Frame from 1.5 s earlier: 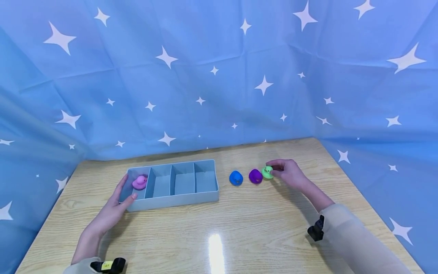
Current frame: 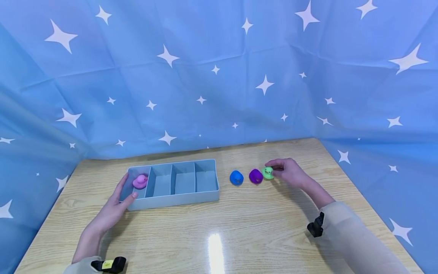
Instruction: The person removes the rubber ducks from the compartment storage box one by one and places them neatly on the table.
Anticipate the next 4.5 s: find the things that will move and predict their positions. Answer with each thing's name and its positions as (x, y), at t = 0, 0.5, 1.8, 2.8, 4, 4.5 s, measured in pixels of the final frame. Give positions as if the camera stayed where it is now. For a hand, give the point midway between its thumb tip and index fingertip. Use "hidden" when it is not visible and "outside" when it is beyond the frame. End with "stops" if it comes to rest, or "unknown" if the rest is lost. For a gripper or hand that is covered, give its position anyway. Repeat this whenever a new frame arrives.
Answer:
right hand: (274, 169) (275, 171) (276, 170) (278, 169) (237, 162) (206, 166)

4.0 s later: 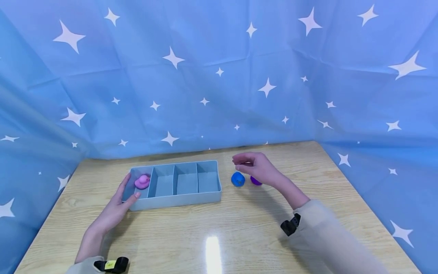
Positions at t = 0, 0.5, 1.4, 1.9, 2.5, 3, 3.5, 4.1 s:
right hand: (240, 163) (209, 167) (166, 175) (151, 184) (144, 183) (143, 176) stops

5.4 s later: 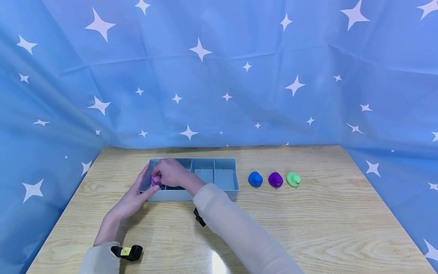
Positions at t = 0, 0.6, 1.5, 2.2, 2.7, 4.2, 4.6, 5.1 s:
pink rubber duck: (157, 180) (154, 180) (161, 163) (179, 161) (199, 157) (255, 168) (267, 168) (288, 170)
right hand: (159, 179) (155, 180) (164, 162) (182, 160) (203, 156) (262, 168) (274, 169) (294, 170)

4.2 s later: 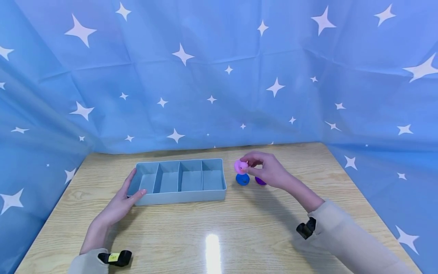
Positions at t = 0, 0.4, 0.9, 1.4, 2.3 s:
pink rubber duck: (241, 167) (252, 167) (272, 167) (285, 169) (296, 175)
right hand: (247, 166) (258, 167) (278, 167) (292, 170) (304, 175)

